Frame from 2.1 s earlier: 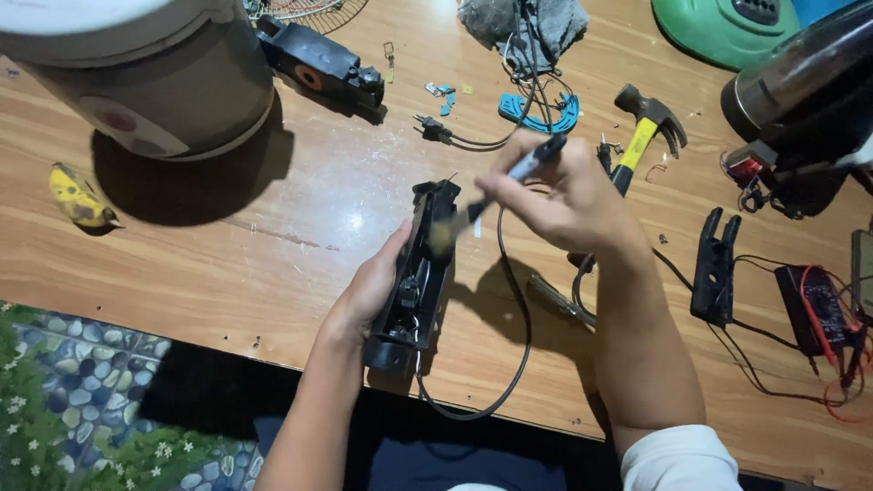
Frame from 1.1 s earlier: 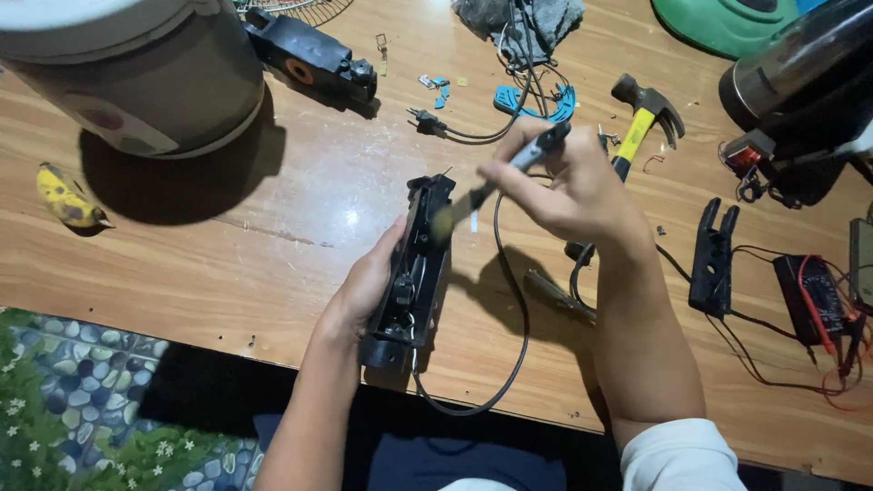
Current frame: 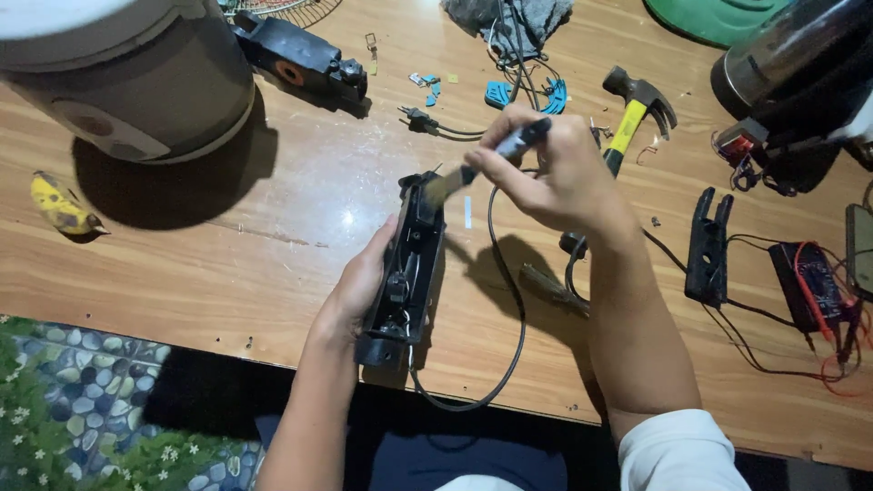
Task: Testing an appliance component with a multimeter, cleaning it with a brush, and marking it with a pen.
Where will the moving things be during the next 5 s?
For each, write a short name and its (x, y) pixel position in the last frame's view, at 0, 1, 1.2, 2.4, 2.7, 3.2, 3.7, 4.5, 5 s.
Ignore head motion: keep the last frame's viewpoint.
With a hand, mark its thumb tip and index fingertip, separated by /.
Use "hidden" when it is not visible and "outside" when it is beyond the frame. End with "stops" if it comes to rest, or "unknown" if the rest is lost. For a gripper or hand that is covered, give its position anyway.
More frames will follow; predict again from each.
black appliance housing with power cord: (405, 273) (404, 274) (404, 274) (352, 310) (350, 310) stops
small paintbrush with black handle: (483, 161) (476, 142) (483, 137) (556, 276) stops
small white strip: (468, 211) (468, 211) (468, 211) (468, 211) (468, 211) (468, 206) (465, 204) (648, 156) (648, 156)
left hand: (402, 211)/(436, 258) (397, 212)/(437, 268) (398, 213)/(437, 263) (312, 275)/(376, 304) (311, 275)/(372, 302) (314, 274)/(376, 303) stops
right hand: (466, 157)/(476, 162) (460, 131)/(473, 143) (471, 129)/(478, 132) (554, 306)/(554, 268) (481, 243)/(480, 201) (467, 229)/(475, 202) (470, 229)/(479, 205) (722, 153)/(720, 145) (763, 207)/(768, 187)

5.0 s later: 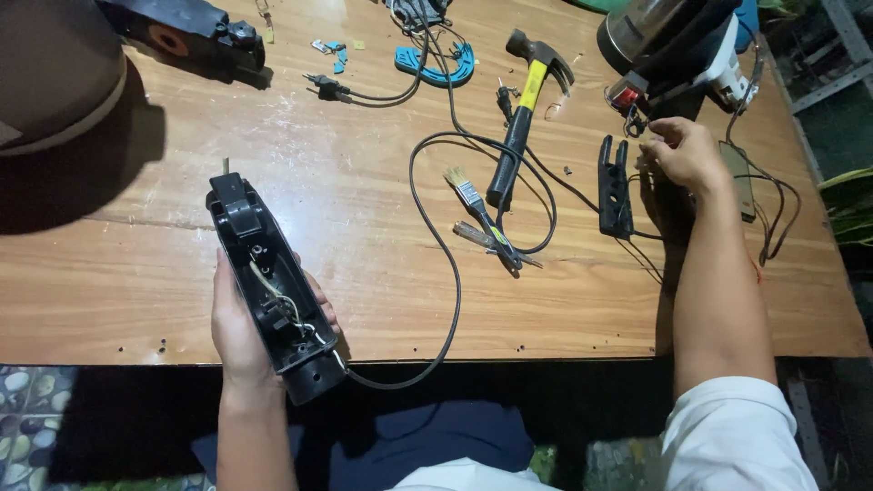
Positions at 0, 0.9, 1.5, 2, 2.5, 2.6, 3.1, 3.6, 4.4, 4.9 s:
black appliance housing with power cord: (273, 288) (276, 286) (283, 283) (284, 280) (362, 250) (359, 250) (340, 257) (343, 264) (356, 261) (359, 262)
black forked cover with yellow ring: (614, 190) (614, 190) (629, 144) (625, 141) (440, 246) (428, 246) (450, 241) (444, 234) (384, 222) (384, 222)
left hand: (222, 248)/(302, 262) (227, 248)/(301, 264) (230, 239)/(307, 269) (230, 238)/(305, 266) (299, 204)/(359, 201) (303, 208)/(360, 202) (267, 236)/(331, 211) (276, 241)/(345, 225) (298, 235)/(357, 225) (301, 240)/(357, 222)
right hand: (648, 143)/(650, 126) (599, 168)/(631, 141) (648, 117)/(641, 104) (652, 112)/(634, 98) (407, 268)/(409, 174) (393, 261)/(394, 175) (424, 254)/(433, 170) (416, 246)/(430, 189) (385, 284)/(358, 259) (395, 283)/(364, 252)

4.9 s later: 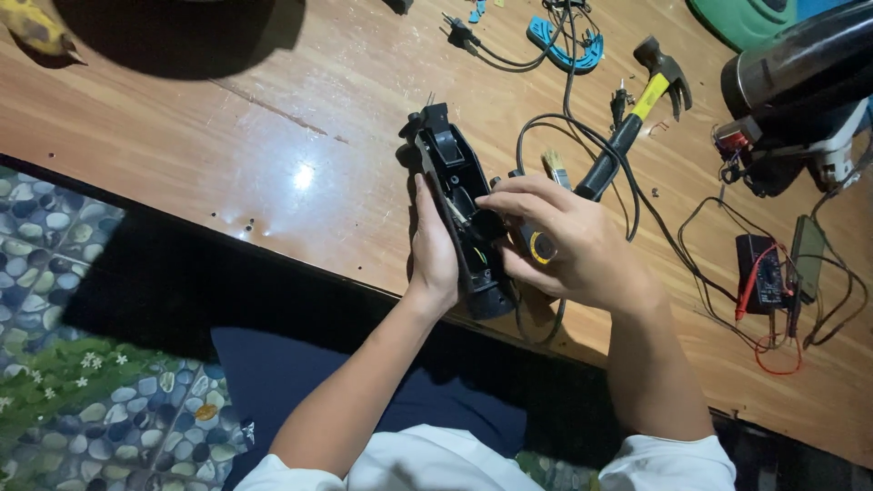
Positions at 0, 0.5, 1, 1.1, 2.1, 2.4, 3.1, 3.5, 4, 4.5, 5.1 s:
right hand: (498, 244)/(484, 204) (493, 245)/(464, 214) (492, 242)/(469, 220) (494, 242)/(468, 219) (495, 245)/(478, 213) (486, 250)/(476, 218) (472, 260)/(469, 216) (473, 260)/(470, 220) (482, 256)/(474, 216) (486, 257)/(471, 211) (493, 249)/(478, 219)

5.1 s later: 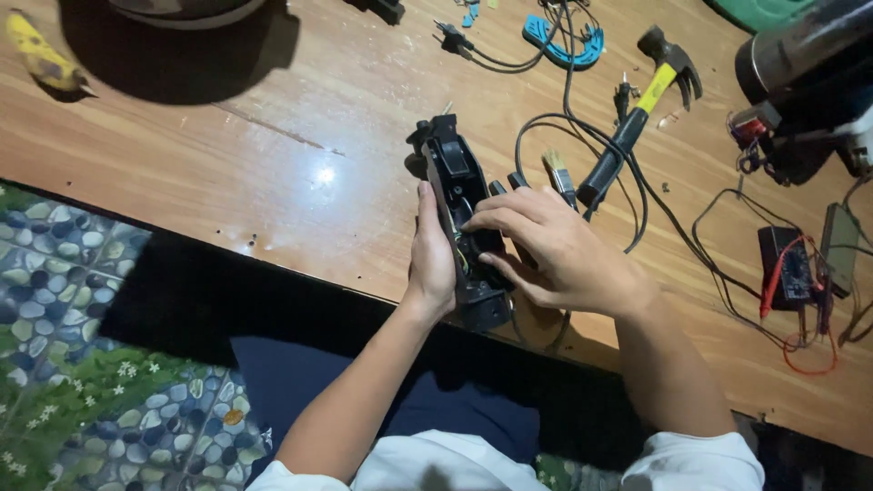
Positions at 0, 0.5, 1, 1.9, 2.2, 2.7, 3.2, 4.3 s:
black forked cover with yellow ring: (509, 187) (509, 187) (509, 187) (509, 187) (509, 187) (509, 187) (509, 187) (490, 224)
left hand: (421, 185)/(475, 180) (426, 174)/(470, 176) (424, 177)/(463, 168) (424, 182)/(472, 181) (418, 178)/(475, 184) (421, 184)/(468, 183) (421, 183)/(467, 182) (437, 170)/(479, 182)
right hand: (486, 257)/(469, 228) (479, 253)/(463, 225) (483, 258)/(464, 225) (486, 258)/(466, 225) (487, 258)/(467, 224) (552, 221)/(558, 171) (538, 259)/(560, 211) (477, 255)/(512, 222)

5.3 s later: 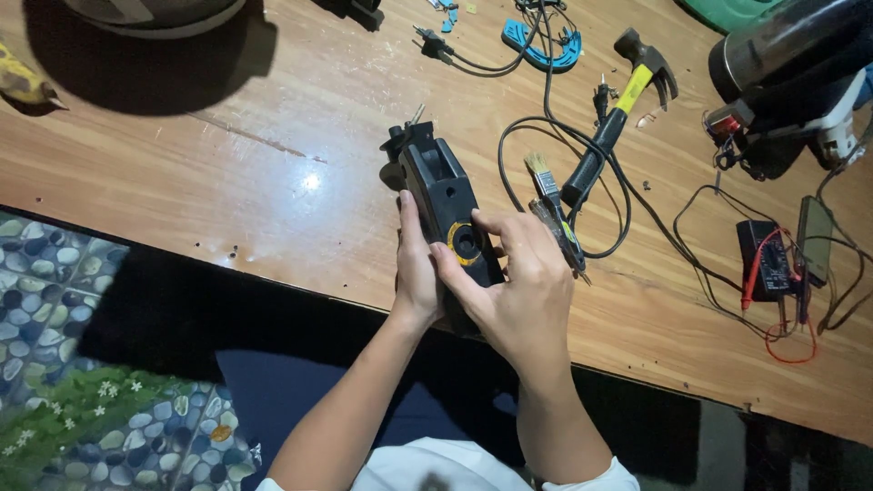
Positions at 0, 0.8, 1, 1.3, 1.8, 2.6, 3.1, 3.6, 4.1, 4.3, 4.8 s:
left hand: (421, 188)/(463, 182) (416, 195)/(468, 191) (472, 209)/(480, 212) (445, 199)/(451, 206) (409, 177)/(437, 182) (385, 195)/(425, 187) (375, 204)/(415, 199) (386, 191)/(434, 186) (372, 193)/(413, 184) (373, 197)/(419, 184) (424, 183)/(441, 194)
right hand: (439, 244)/(473, 218) (434, 271)/(484, 219) (442, 271)/(488, 222) (478, 284)/(493, 233) (461, 310)/(494, 243) (469, 290)/(498, 243) (463, 293)/(492, 241) (462, 293)/(493, 239) (464, 293)/(494, 245) (461, 291)/(493, 246) (459, 286)/(493, 246)

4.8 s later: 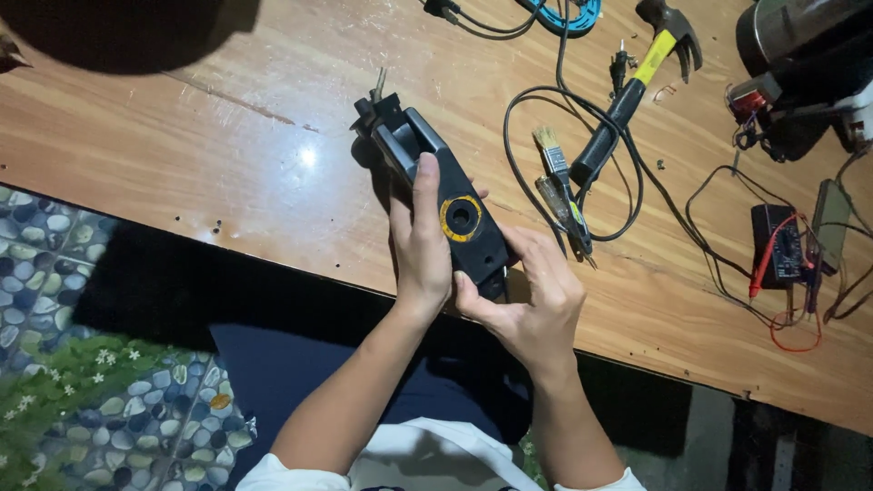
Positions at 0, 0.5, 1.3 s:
left hand: (424, 155)/(444, 167) (444, 144)/(422, 144) (386, 167)/(427, 154)

